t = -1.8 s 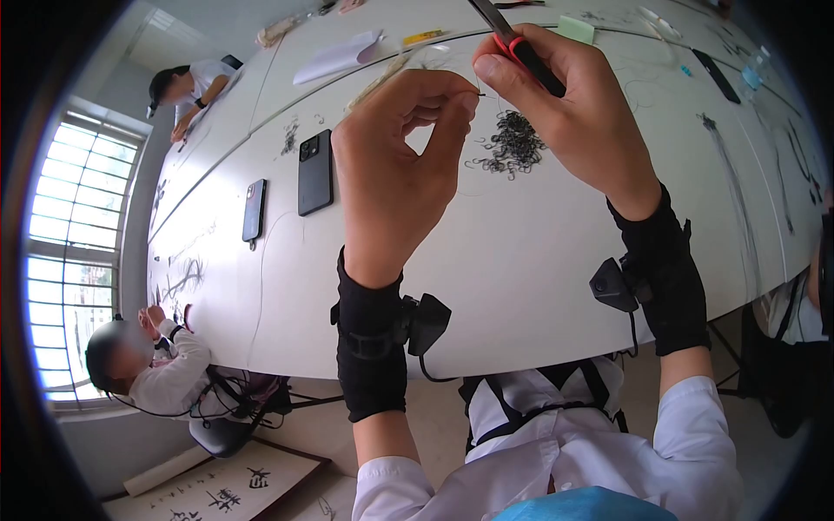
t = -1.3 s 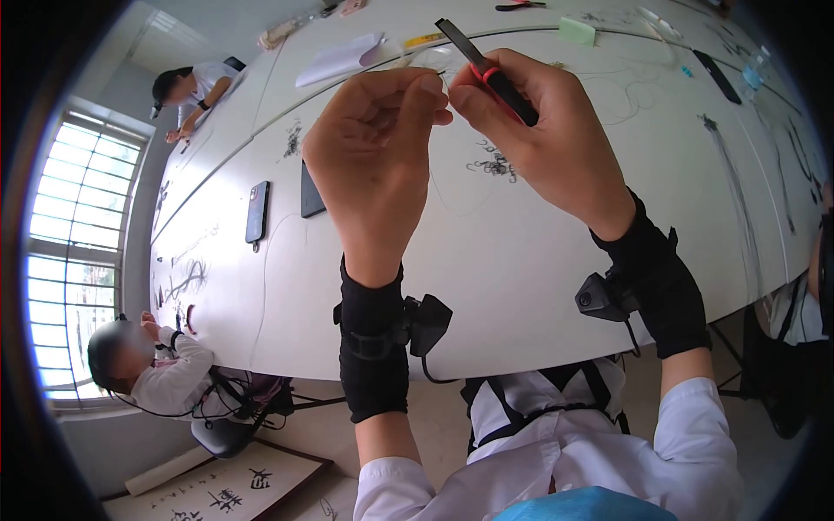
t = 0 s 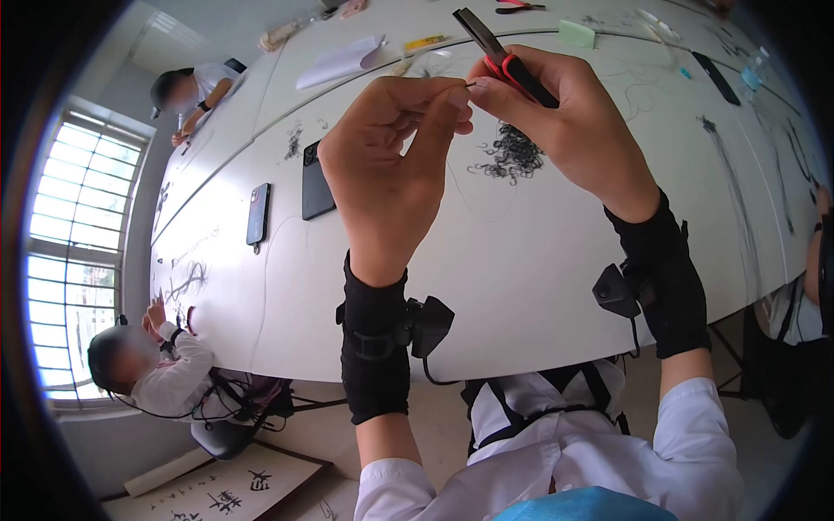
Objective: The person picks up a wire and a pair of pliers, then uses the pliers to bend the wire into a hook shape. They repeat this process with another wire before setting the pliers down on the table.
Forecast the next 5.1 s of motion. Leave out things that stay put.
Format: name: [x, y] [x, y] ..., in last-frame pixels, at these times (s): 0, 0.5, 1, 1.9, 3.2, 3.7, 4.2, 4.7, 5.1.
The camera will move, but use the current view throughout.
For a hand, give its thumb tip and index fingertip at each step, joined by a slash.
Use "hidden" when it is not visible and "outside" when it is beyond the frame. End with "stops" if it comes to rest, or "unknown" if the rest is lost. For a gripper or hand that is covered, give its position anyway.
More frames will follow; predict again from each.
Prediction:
red and black pliers: [506, 63] [521, 51] [498, 76] [507, 67] [509, 59] [524, 48] [503, 73] [515, 54] [509, 75]
small dark wire hook: [470, 85] [493, 101] [482, 94] [460, 81] [470, 80] [498, 98] [458, 79] [467, 76] [476, 81]
long thin wire line: hidden hidden [452, 210] [452, 173] hidden hidden [460, 196] [466, 206] [471, 213]
left hand: [461, 99]/[457, 90] [477, 112]/[472, 100] [441, 90]/[428, 84] [452, 85]/[452, 87] [459, 90]/[458, 90] [481, 107]/[474, 99] [453, 90]/[444, 92] [460, 92]/[454, 93] [467, 104]/[463, 100]
right hand: [475, 95]/[483, 99] [485, 78]/[491, 82] [465, 102]/[461, 103] [472, 81]/[479, 110] [481, 86]/[485, 92] [482, 71]/[491, 76] [469, 98]/[479, 91] [477, 80]/[487, 87] [470, 96]/[485, 79]

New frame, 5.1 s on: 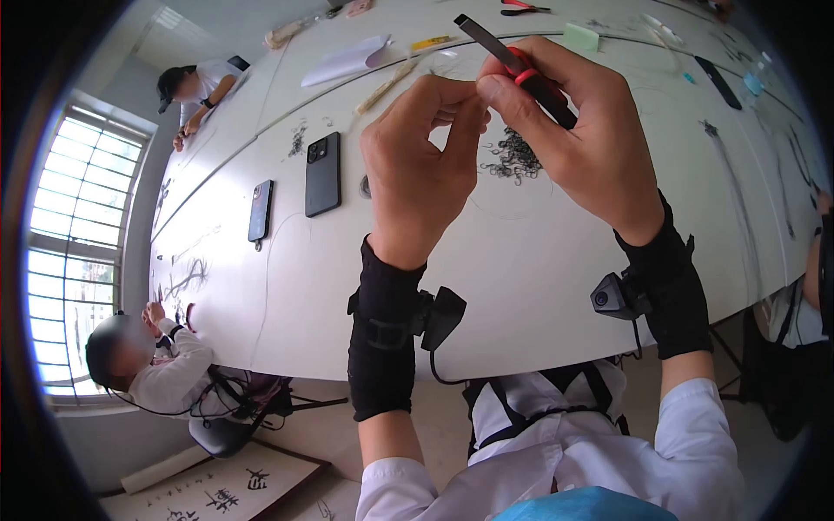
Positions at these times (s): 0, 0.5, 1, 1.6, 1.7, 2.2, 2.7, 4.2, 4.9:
red and black pliers: [523, 74] [524, 61] [501, 78] [515, 72] [515, 70] [538, 51] [500, 80] [540, 43] hidden
long thin wire line: [482, 208] hidden hidden hidden hidden [473, 81] [457, 104] [449, 124] [595, 101]
left hand: [479, 101]/[475, 98] [490, 102]/[479, 97] [457, 75]/[466, 81] [433, 83]/[450, 80] [430, 82]/[448, 81] [420, 84]/[434, 82] [420, 84]/[430, 86] [422, 86]/[430, 100] [416, 144]/[435, 101]
right hand: [485, 92]/[498, 78] [496, 84]/[493, 94] [486, 90]/[473, 117] [484, 76]/[498, 119] [482, 80]/[498, 117] [508, 58]/[512, 80] [474, 101]/[506, 82] [514, 63]/[541, 71] [757, 53]/[752, 66]

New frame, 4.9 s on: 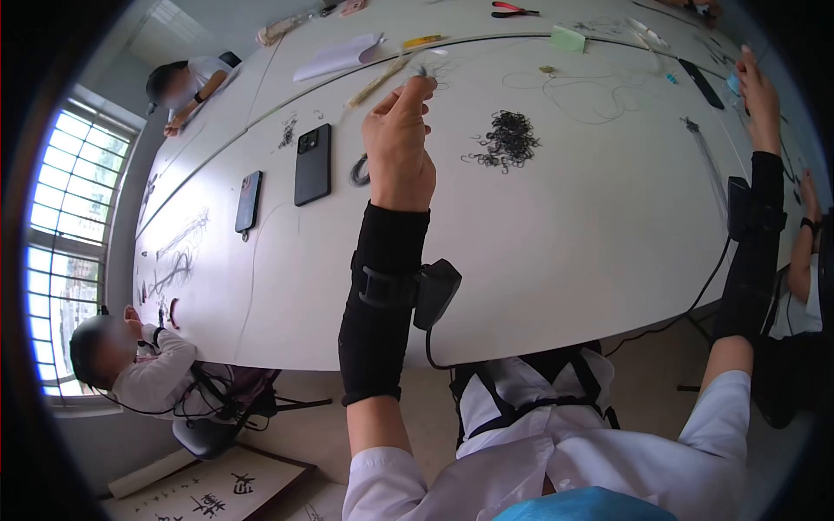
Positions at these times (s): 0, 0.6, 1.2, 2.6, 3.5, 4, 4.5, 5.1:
red and black pliers: hidden hidden [535, 53] [591, 125] [570, 99] [548, 87] [553, 92] [566, 56]
small dark wire hook: hidden hidden [500, 70] hidden hidden [495, 72] [506, 71] [520, 69]
long thin wire line: [580, 94] [584, 93] hidden [473, 83] [474, 117] [474, 136] [491, 74] hidden
left hand: [409, 130]/[430, 89] [432, 77]/[439, 80] [489, 70]/[493, 77] [446, 64]/[458, 73] [465, 72]/[477, 77] [487, 76]/[485, 80] [475, 75]/[480, 76] [517, 86]/[509, 63]
right hand: [738, 51]/[734, 64] [732, 89]/[739, 112] [510, 68]/[514, 84] [579, 126]/[605, 129] [561, 108]/[577, 114] [537, 96]/[556, 105] [538, 103]/[567, 114] [549, 69]/[523, 78]

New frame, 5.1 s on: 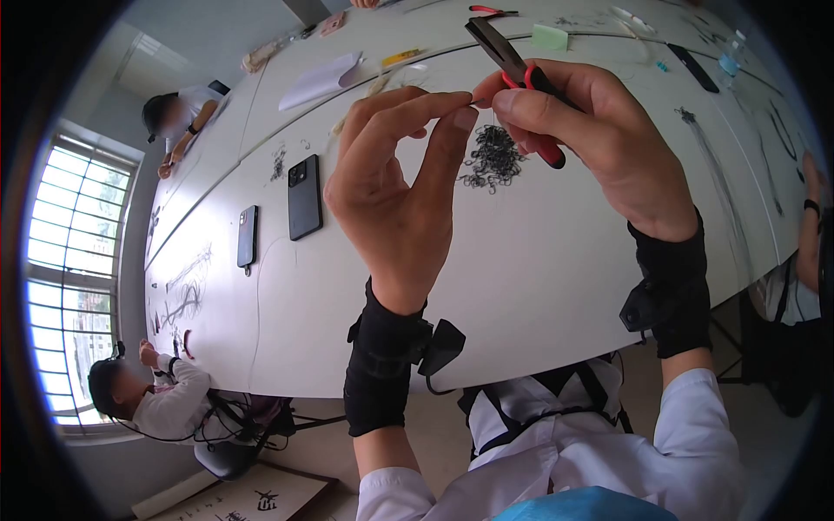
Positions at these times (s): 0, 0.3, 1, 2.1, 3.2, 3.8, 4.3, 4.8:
red and black pliers: [524, 78] [525, 73] [517, 90] [529, 81] [510, 107] [505, 109] [506, 108] [533, 71]
small dark wire hook: [473, 103] [486, 103] [490, 115] [460, 104] [457, 100] [448, 102] [448, 100] [454, 101]
left hand: [473, 122]/[459, 99] [484, 127]/[471, 103] [483, 131]/[477, 105] [449, 110]/[441, 104] [443, 110]/[438, 97] [431, 108]/[429, 101] [427, 105]/[433, 99] [441, 109]/[440, 100]
right hand: [502, 101]/[481, 109] [504, 97]/[491, 111] [505, 107]/[509, 142] [502, 104]/[519, 112] [485, 128]/[514, 132] [480, 132]/[514, 135] [483, 128]/[512, 130] [495, 107]/[502, 99]

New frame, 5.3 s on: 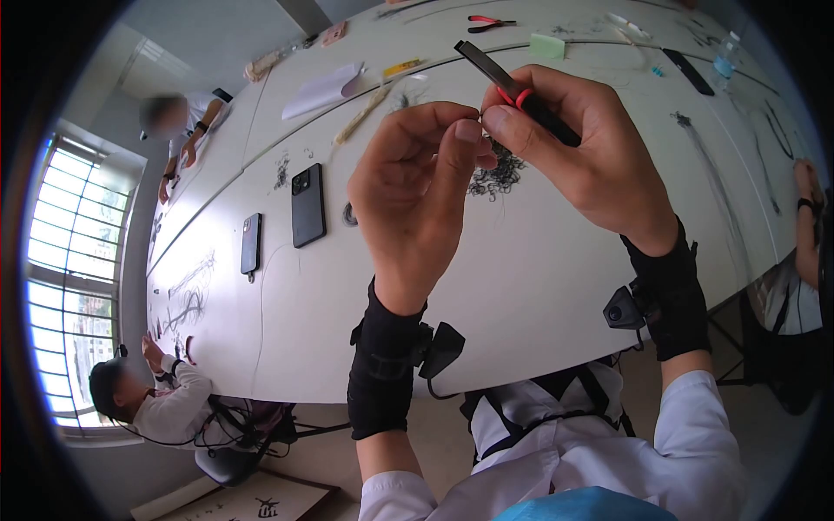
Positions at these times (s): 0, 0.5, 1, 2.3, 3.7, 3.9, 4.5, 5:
red and black pliers: [517, 95] [594, 102] hidden [633, 81] [513, 133] [507, 136] [499, 145] [500, 145]
small dark wire hook: [480, 117] [551, 124] hidden hidden hidden hidden hidden hidden
long thin wire line: hidden [536, 136] [569, 112] [552, 114] [561, 110] [562, 107] [568, 108] [570, 107]
left hand: [469, 126]/[467, 115] [517, 151]/[511, 152] [557, 329]/[574, 292] [328, 147]/[345, 135] [446, 150]/[452, 149] [469, 155]/[469, 144] stops
right hand: [492, 122]/[488, 119] [571, 125]/[565, 126] unknown

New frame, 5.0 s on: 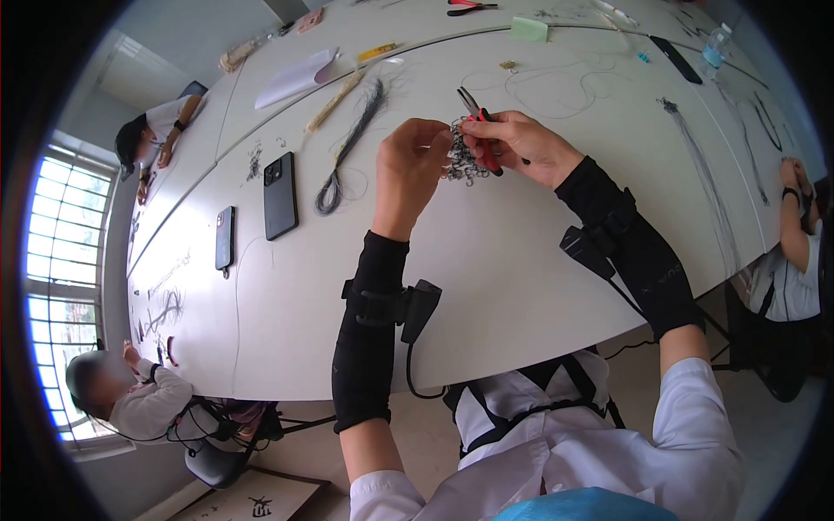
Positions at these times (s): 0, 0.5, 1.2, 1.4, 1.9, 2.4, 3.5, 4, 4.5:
red and black pliers: [480, 126] [476, 126] [467, 115] [463, 122] [462, 116] [466, 91] [476, 80] [525, 72] [511, 61]
long thin wire line: [554, 87] [548, 87] [547, 88] [548, 87] [550, 88] [565, 84] [581, 77] [522, 81] [514, 79]
left hand: [447, 137]/[446, 132] [449, 136]/[450, 137] [442, 125]/[446, 132] [439, 126]/[447, 131] [444, 124]/[448, 130] [447, 115]/[445, 114] [310, 62]/[347, 51] [343, 64]/[369, 58] [362, 60]/[387, 58]
right hand: [463, 120]/[469, 136] [462, 127]/[462, 141] [456, 123]/[464, 118] [455, 125]/[463, 113] [459, 124]/[465, 111] [456, 107]/[465, 105] [490, 87]/[494, 86] [529, 82]/[527, 72] [511, 71]/[520, 71]

